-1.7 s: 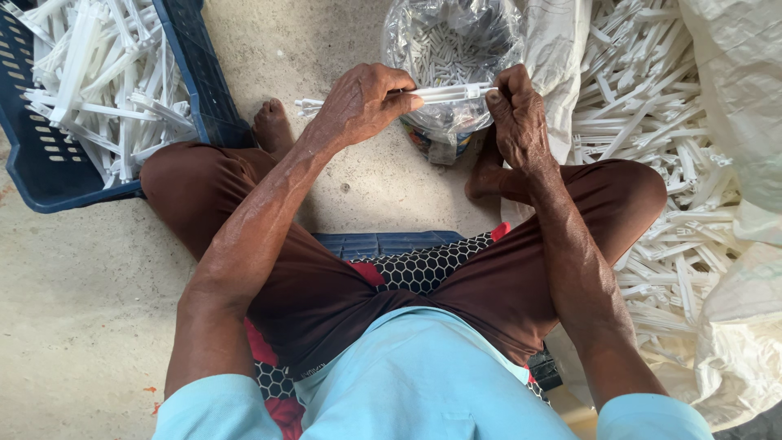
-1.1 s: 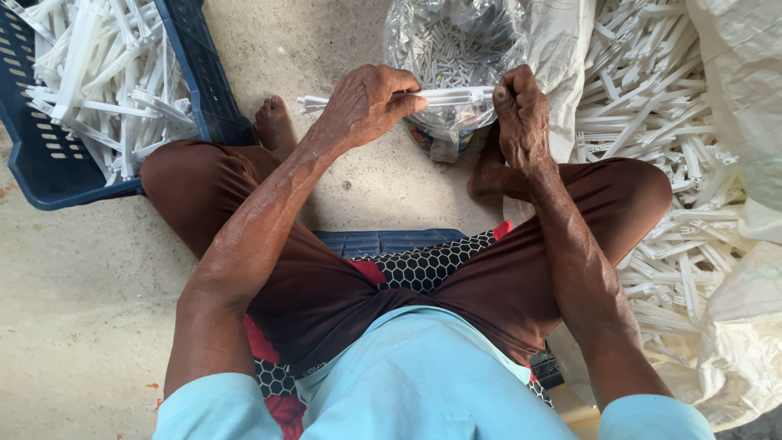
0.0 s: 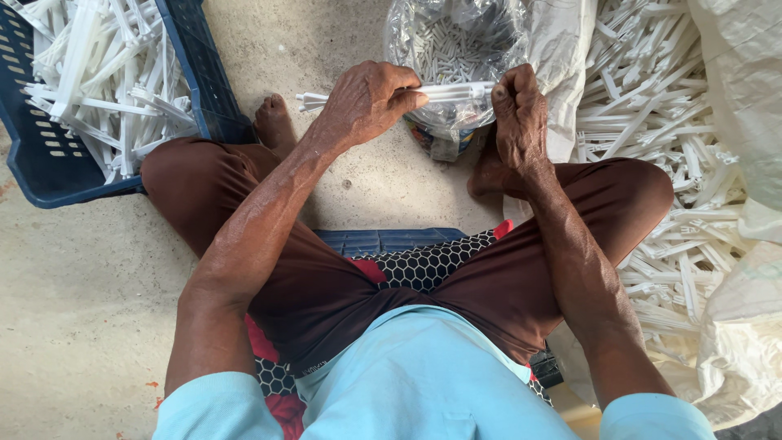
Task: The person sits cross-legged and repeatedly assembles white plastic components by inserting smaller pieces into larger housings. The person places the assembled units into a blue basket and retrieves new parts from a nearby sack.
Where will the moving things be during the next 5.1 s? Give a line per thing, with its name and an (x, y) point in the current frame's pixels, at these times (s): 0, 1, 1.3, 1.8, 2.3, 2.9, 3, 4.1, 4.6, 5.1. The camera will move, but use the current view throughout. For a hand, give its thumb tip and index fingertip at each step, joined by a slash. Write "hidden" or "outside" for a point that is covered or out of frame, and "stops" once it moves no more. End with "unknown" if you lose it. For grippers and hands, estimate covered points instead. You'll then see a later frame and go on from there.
right hand: (499, 83)/(502, 94) (499, 77)/(500, 97) (491, 86)/(498, 88) (490, 82)/(502, 92) (498, 70)/(499, 103) (498, 72)/(494, 97) (497, 72)/(494, 97) (516, 79)/(520, 77) (603, 87)/(589, 98) (656, 257)/(663, 263)

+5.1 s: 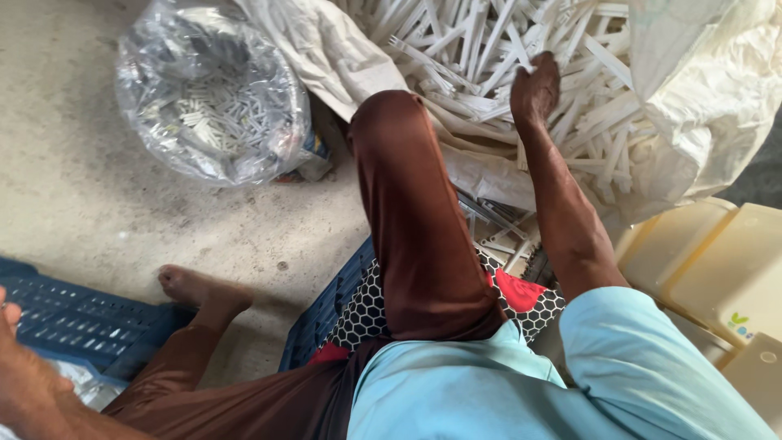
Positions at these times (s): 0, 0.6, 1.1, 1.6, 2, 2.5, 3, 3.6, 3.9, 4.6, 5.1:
long white plastic housing: (518, 49) (500, 82) (334, 120) (142, 307) (126, 304) (131, 300) (135, 298) (140, 295) (144, 290) stops
left hand: (11, 302)/outside (17, 274)/(3, 253) (185, 287)/(80, 271) (159, 283)/(144, 265) (122, 278)/(116, 277) (134, 273)/(146, 269) (145, 274)/(154, 266) (152, 272)/(156, 269) (155, 271)/(159, 269) (157, 269)/(163, 268) (159, 268)/(166, 268)
right hand: (519, 70)/(530, 68) (509, 115)/(522, 110) (435, 122)/(430, 120) (138, 212)/(144, 219) (175, 228)/(163, 198) (165, 212)/(151, 203) (168, 223)/(160, 221) (169, 223)/(177, 215) (161, 217)/(198, 209) (156, 209)/(197, 211) (152, 222)/(193, 217)

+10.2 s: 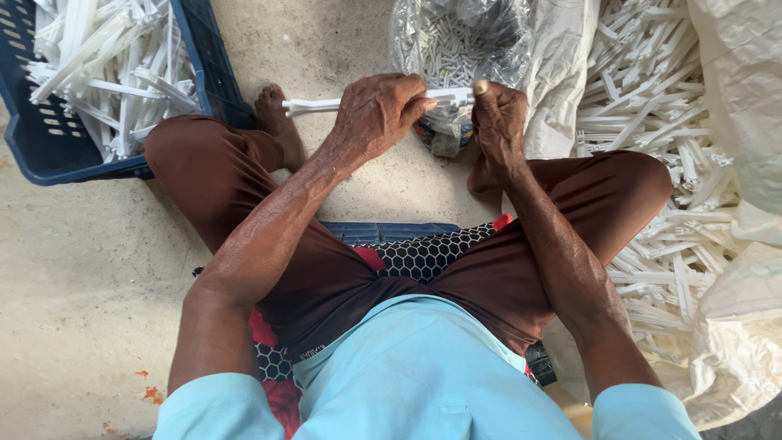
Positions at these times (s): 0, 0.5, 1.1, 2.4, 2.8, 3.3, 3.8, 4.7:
bunch of long white plastic housings: hidden hidden hidden (702, 147) (377, 54) (287, 9) outside (344, 41)
left hand: (434, 102)/(416, 104) outside (355, 33)/(346, 0) (421, 95)/(422, 73) (387, 82)/(394, 67) (317, 7)/outside outside (369, 41)/(366, 20)
right hand: (483, 82)/(479, 117) (493, 82)/(498, 108) (752, 176)/(731, 177) (670, 126)/(694, 93) (369, 99)/(423, 16) (457, 49)/(461, 52) (444, 84)/(440, 80) (500, 41)/(498, 30)

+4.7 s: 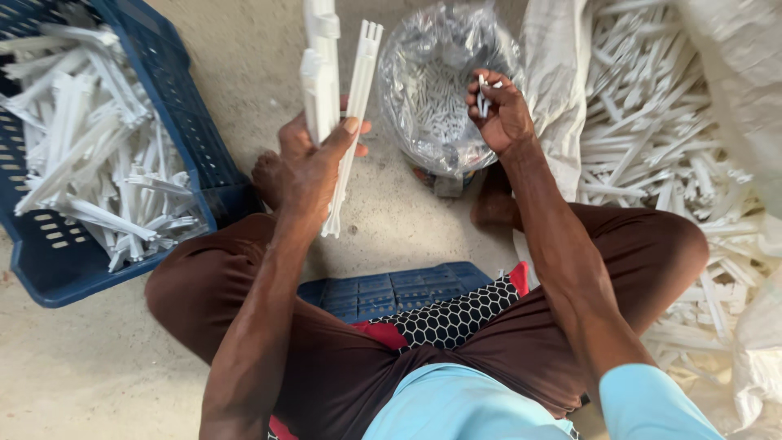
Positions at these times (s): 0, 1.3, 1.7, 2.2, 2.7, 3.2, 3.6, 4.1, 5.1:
bunch of long white plastic housings: (332, 122) (401, 149) (395, 153) (398, 156) (398, 156) (398, 158) (398, 159) (394, 161) (390, 158)
handful of small white plastic pins: (484, 95) (529, 146) (523, 149) (521, 152) (500, 147) (492, 149) (508, 148) (488, 149) (476, 142)
left hand: (357, 120)/(351, 98) (416, 166)/(411, 150) (416, 169)/(408, 154) (419, 172)/(412, 159) (419, 172)/(411, 158) (420, 173)/(414, 160) (418, 172)/(411, 160) (417, 172)/(410, 160) (414, 169)/(405, 155)
right hand: (482, 83)/(479, 71) (496, 142)/(498, 139) (499, 147)/(498, 140) (498, 144)/(497, 145) (513, 138)/(509, 146) (511, 139)/(501, 150) (481, 145)/(490, 150) (486, 154)/(491, 155) (488, 143)/(489, 154)

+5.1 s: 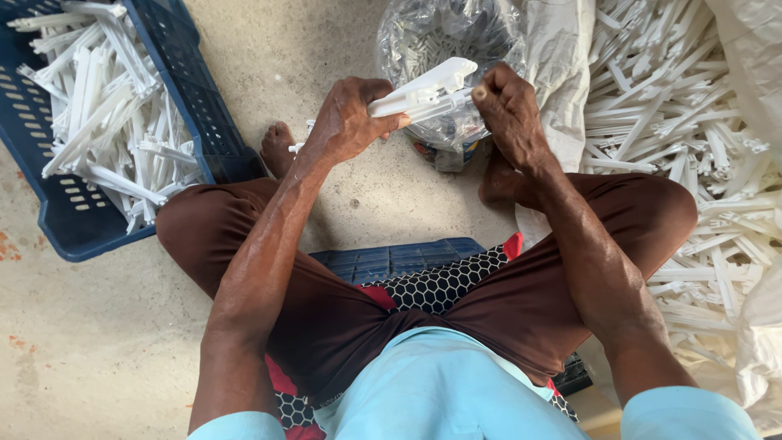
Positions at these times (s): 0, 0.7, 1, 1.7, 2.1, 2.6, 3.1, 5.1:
handful of small white plastic pins: (470, 92) (471, 91) (471, 91) (463, 93) (468, 98) hidden hidden (482, 135)
left hand: (409, 120)/(401, 108) (410, 116)/(398, 97) (407, 119)/(395, 101) (404, 115)/(375, 96) (406, 122)/(393, 110) (409, 120)/(398, 107) (406, 117)/(397, 103) unknown
right hand: (480, 89)/(485, 106) (472, 86)/(479, 104) (478, 84)/(484, 94) (467, 92)/(476, 100) (479, 82)/(475, 106) (474, 82)/(477, 111) (474, 92)/(467, 95) (477, 108)/(470, 107)

